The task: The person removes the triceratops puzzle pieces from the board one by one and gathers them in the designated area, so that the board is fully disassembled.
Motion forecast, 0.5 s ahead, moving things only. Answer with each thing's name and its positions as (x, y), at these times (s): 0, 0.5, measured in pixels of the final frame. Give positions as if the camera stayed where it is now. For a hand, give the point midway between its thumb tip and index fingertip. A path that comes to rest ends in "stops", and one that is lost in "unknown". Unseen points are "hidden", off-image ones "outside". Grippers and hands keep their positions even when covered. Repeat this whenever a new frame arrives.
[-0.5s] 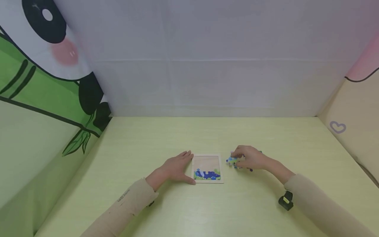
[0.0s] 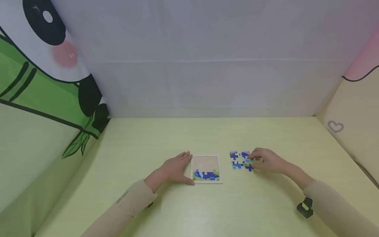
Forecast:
light blue and green puzzle edge piece: (249, 162) (260, 165)
right hand: (244, 162) (255, 164)

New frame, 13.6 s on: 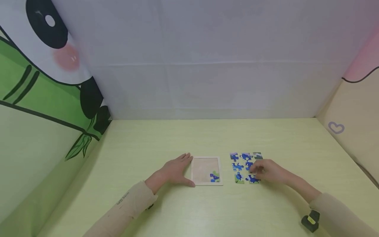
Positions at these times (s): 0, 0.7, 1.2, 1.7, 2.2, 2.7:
right hand: (245, 174) (218, 173) (210, 176) (210, 176) (212, 172) unknown

